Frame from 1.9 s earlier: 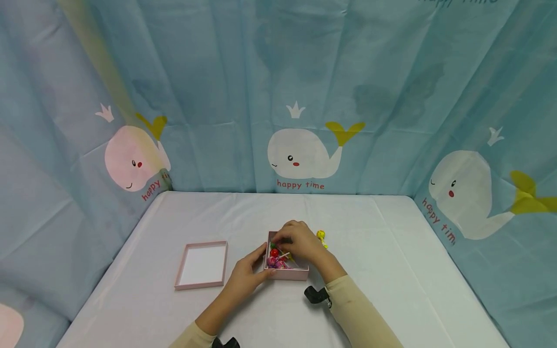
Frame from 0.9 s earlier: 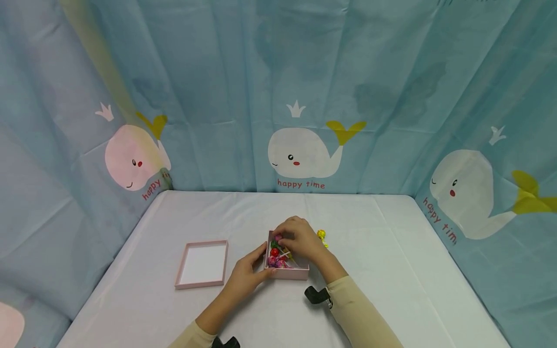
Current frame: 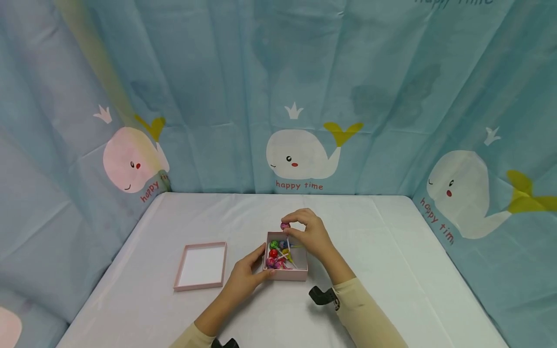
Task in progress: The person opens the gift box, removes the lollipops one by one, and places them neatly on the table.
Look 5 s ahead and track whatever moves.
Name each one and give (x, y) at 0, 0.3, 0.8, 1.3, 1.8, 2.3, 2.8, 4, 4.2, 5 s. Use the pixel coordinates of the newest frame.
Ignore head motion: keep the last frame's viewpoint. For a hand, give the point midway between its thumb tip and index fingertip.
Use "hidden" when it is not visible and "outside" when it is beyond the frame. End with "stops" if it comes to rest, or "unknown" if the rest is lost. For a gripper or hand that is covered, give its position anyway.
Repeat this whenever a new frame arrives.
pink lollipop: (285, 226) (293, 224) (314, 223) (331, 220) (334, 227) (333, 232) (333, 232) (337, 234) stops
right hand: (277, 226) (284, 224) (306, 222) (323, 219) (328, 226) (326, 231) (327, 231) (330, 225) (326, 223) (297, 232)

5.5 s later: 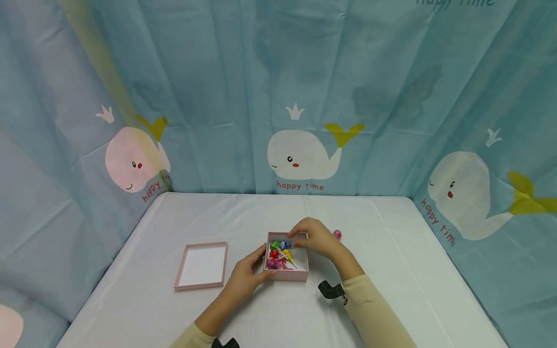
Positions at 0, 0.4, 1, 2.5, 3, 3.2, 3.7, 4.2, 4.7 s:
orange-yellow lollipop: (287, 252) (287, 252) (286, 253) (288, 243) (296, 234) (301, 235) (315, 235) (331, 228) (349, 221)
right hand: (284, 243) (281, 250) (279, 254) (280, 245) (288, 236) (294, 236) (308, 237) (325, 230) (345, 222)

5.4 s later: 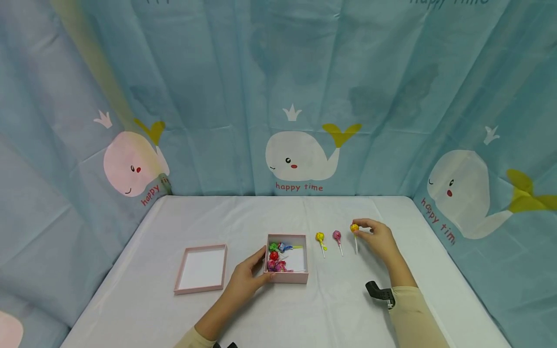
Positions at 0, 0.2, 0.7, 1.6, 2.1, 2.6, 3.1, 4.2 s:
right hand: (351, 228) (351, 230) (349, 232) (348, 231) (350, 226) (347, 222) (338, 220) (289, 235)

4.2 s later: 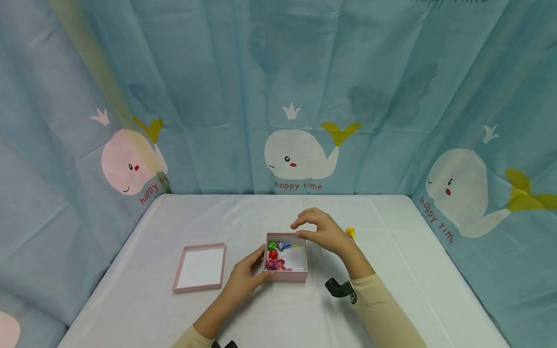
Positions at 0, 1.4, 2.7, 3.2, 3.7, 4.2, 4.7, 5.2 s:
pink lollipop: (280, 262) (280, 262) hidden hidden (280, 258) (285, 246) (295, 233) (313, 235)
right hand: (288, 233) (274, 262) (272, 270) (273, 271) (273, 261) (278, 246) (289, 235) (307, 239)

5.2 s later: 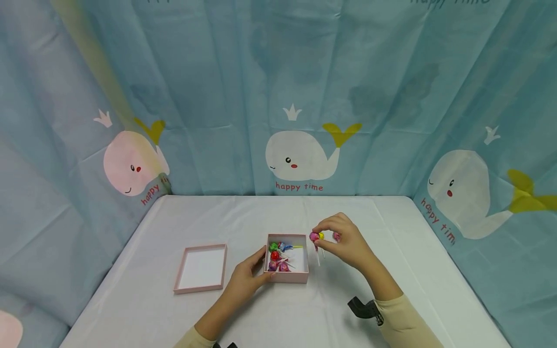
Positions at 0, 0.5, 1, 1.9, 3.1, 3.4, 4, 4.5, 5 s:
pink lollipop: (314, 236) (333, 238) (352, 226) (368, 224) (364, 231) stops
right hand: (308, 240) (327, 241) (349, 229) (364, 224) (360, 229) (360, 230) (361, 228) (360, 220) (339, 214)

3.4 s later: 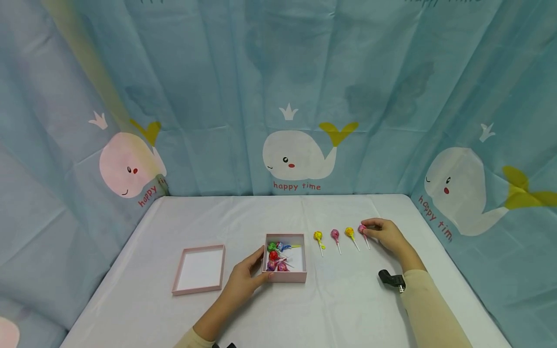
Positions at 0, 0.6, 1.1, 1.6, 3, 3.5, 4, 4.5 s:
right hand: (358, 228) (359, 227) (357, 219) (337, 214) (280, 251) (276, 259) (274, 266) (273, 271)

